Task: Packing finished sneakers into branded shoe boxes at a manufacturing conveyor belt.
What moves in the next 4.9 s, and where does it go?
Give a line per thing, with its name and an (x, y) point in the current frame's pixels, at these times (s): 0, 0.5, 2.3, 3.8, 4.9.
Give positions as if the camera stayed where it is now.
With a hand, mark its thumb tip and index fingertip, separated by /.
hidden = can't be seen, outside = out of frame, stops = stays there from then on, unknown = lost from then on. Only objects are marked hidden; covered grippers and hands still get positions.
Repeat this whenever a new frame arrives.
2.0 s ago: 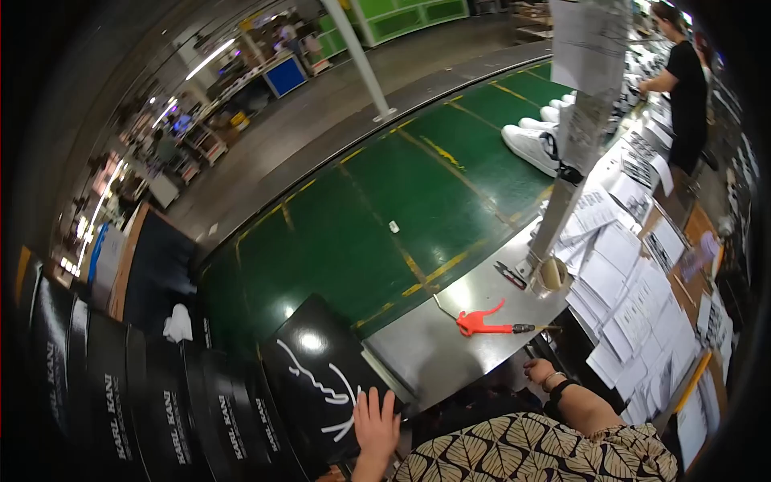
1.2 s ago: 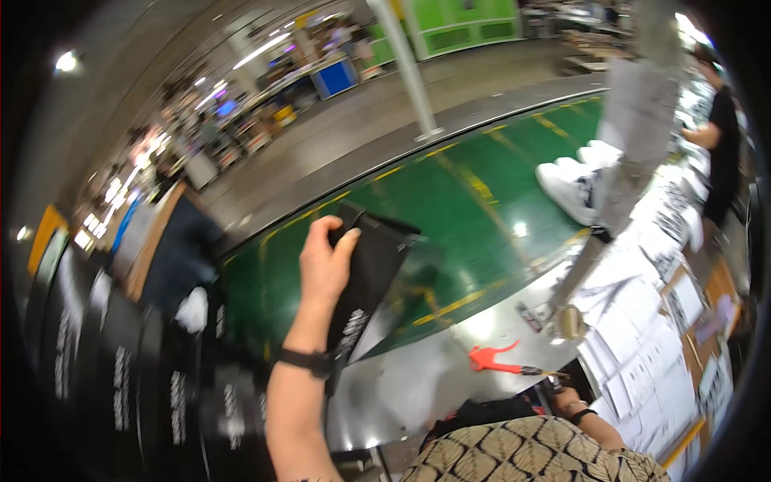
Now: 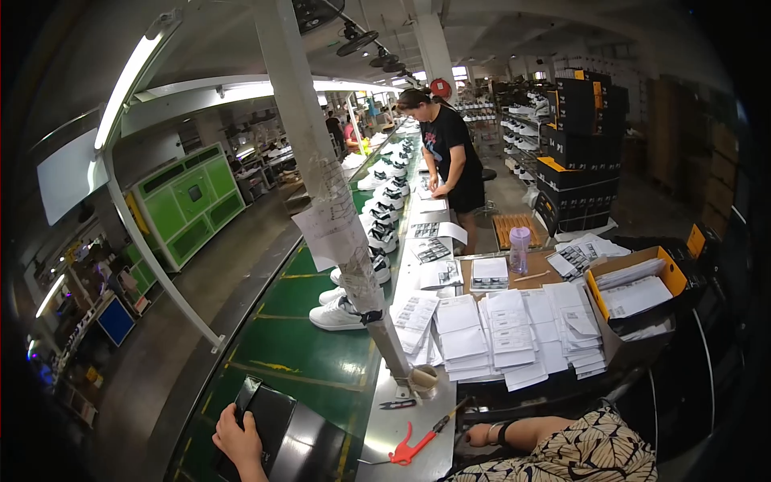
black Karl Kani shoe box: (275, 434) (278, 441) (267, 459) (262, 472) (259, 444)
left hand: (248, 417)/(231, 408) (254, 424)/(236, 414) (240, 444)/(223, 435) (232, 463)/(215, 453) (244, 448)/(228, 436)
right hand: (470, 444)/(464, 442) (477, 439)/(474, 438) (471, 446)/(469, 444) (468, 448)/(469, 446) (344, 348)/(349, 340)

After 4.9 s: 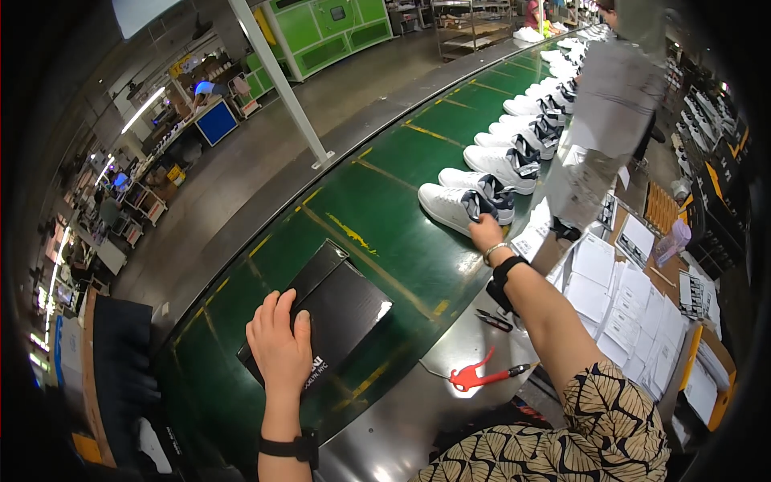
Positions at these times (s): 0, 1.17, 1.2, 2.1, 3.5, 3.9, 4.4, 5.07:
black Karl Kani shoe box: (325, 316) (319, 323) (319, 323) (330, 363) (312, 365) (312, 367) (323, 381) (308, 307)
pair of white sneakers: (465, 201) (465, 201) (465, 201) (465, 201) (465, 201) (465, 201) (465, 201) (442, 229)
barcode label sticker: hidden hidden hidden (351, 346) (357, 362) (361, 367) (360, 385) (351, 335)
left hand: (304, 316)/(290, 295) (310, 339)/(290, 314) (314, 343)/(294, 316) (338, 369)/(332, 376) (325, 364)/(299, 352) (370, 393)/(311, 353) (316, 381)/(287, 366) (361, 401)/(339, 390)
right hand: (469, 223)/(478, 217) (455, 186)/(460, 178) (438, 186)/(442, 176) (374, 336)/(369, 299) (359, 381)/(354, 340) (358, 374)/(357, 328) (422, 336)/(416, 324) (471, 264)/(462, 250)

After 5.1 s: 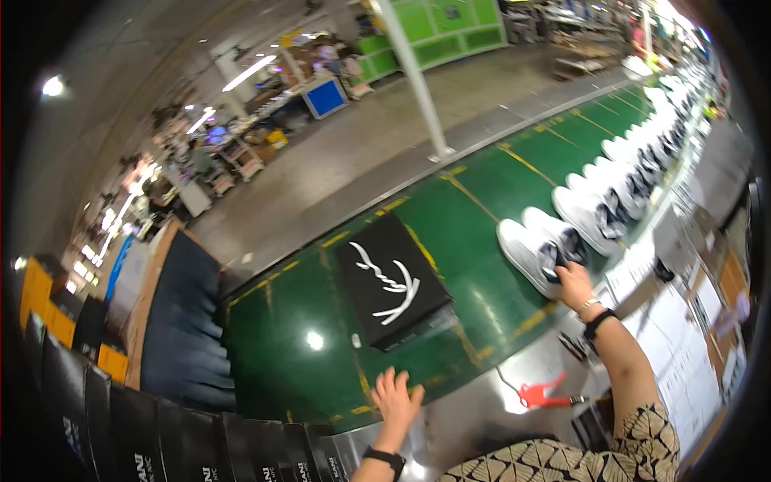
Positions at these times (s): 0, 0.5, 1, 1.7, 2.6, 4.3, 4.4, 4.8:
black Karl Kani shoe box: hidden hidden hidden hidden hidden hidden (49, 330) (399, 443)
pair of white sneakers: (541, 249) (550, 258) (428, 251) (383, 293) stops
red air blow gun: (541, 394) (541, 394) (541, 394) (541, 394) (541, 394) (563, 385) (566, 379) (558, 334)
left hand: (420, 392)/(403, 377) (437, 426)/(405, 411) (441, 421)/(413, 406) (445, 412)/(418, 396) (293, 458)/(268, 452) unknown
right hand: (560, 289)/(555, 274) (569, 282)/(560, 279) (460, 263)/(452, 257) (544, 306)/(542, 267) unknown

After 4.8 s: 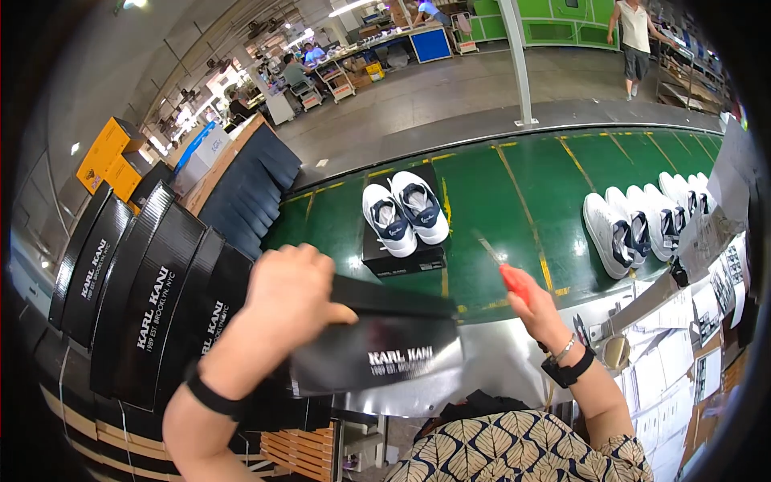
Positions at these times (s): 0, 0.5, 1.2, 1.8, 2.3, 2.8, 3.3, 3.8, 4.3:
black Karl Kani shoe box: (367, 337) (375, 342) (437, 254) (477, 231) (479, 244) (474, 252) (473, 252) (464, 257) (460, 269)
red air blow gun: (514, 283) (461, 227) (556, 322) stops
barcode label sticker: hidden hidden (621, 257) (616, 260) (531, 249) (523, 270) (519, 267) (505, 278) (490, 286)
left hand: (341, 318)/(320, 277) (384, 327)/(361, 274) (441, 212)/(430, 189) (489, 206)/(492, 186) (518, 250)/(509, 228) (508, 272)/(494, 272) (501, 270)/(487, 269) (502, 295)/(504, 231) (490, 253)/(476, 215)
right hand: (511, 296)/(509, 268) (456, 242)/(459, 234) (553, 311)/(570, 300) (617, 263)/(621, 259) (555, 248)/(552, 237) (541, 262)/(550, 266) (537, 266)/(549, 248) (519, 269)/(548, 235) (549, 278)/(551, 269)

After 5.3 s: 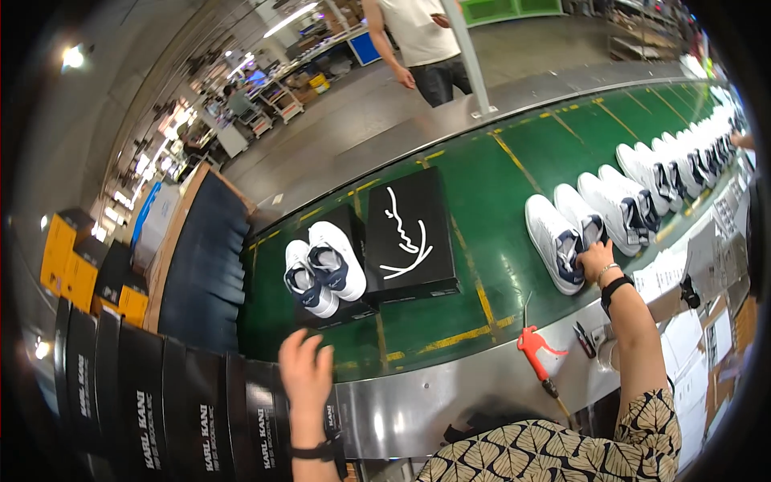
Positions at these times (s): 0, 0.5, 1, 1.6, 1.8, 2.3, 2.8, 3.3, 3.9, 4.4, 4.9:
black Karl Kani shoe box: (145, 410) (138, 412) (137, 415) (106, 384) (54, 354) (392, 455) (442, 430) (451, 400) (508, 275) (488, 266) (474, 285)
pair of white sneakers: (566, 236) (454, 223) (371, 248) (394, 246) stops
red air blow gun: (535, 349) (535, 349) (535, 349) (535, 349) (549, 353) (556, 346) (556, 343) (560, 339) (582, 332) (578, 331) (571, 336)
left hand: (326, 351)/(317, 340) (140, 458)/(120, 459) unknown
right hand: (587, 273)/(580, 269) (483, 214)/(474, 201) (413, 272)/(393, 259) (558, 314)/(557, 302) (549, 328)/(547, 319) (540, 331)/(537, 322) (542, 335)/(543, 323) (547, 348)/(553, 327) (549, 349)/(551, 339) (549, 333)/(551, 320) (566, 329)/(571, 315)

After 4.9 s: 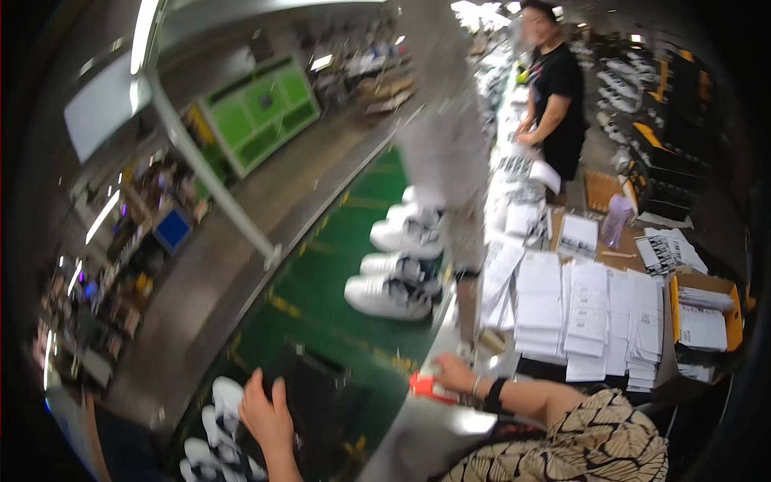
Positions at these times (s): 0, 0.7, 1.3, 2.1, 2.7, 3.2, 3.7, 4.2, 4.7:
black Karl Kani shoe box: (307, 410) (293, 404) (298, 412) (295, 438) (302, 437) (302, 437) (297, 439) (292, 446) (321, 466)
barcode label sticker: hidden (421, 301) (413, 306) (328, 417) (337, 418) (345, 417) (333, 424) (328, 431) (338, 465)
left hand: (278, 384)/(257, 372) (268, 391)/(254, 383) (281, 407)/(264, 396) (322, 424)/(304, 408) (335, 426)/(322, 434) (335, 429)/(327, 436) (328, 433)/(314, 437) (328, 435)/(282, 407) (290, 457)/(266, 448)
right hand: (436, 375)/(432, 363) (429, 299)/(435, 278) (419, 299)/(419, 297) (326, 412)/(320, 400) (335, 397)/(338, 388) (345, 404)/(352, 395) (340, 408)/(324, 381) (323, 408)/(314, 379) (461, 392)/(451, 371)

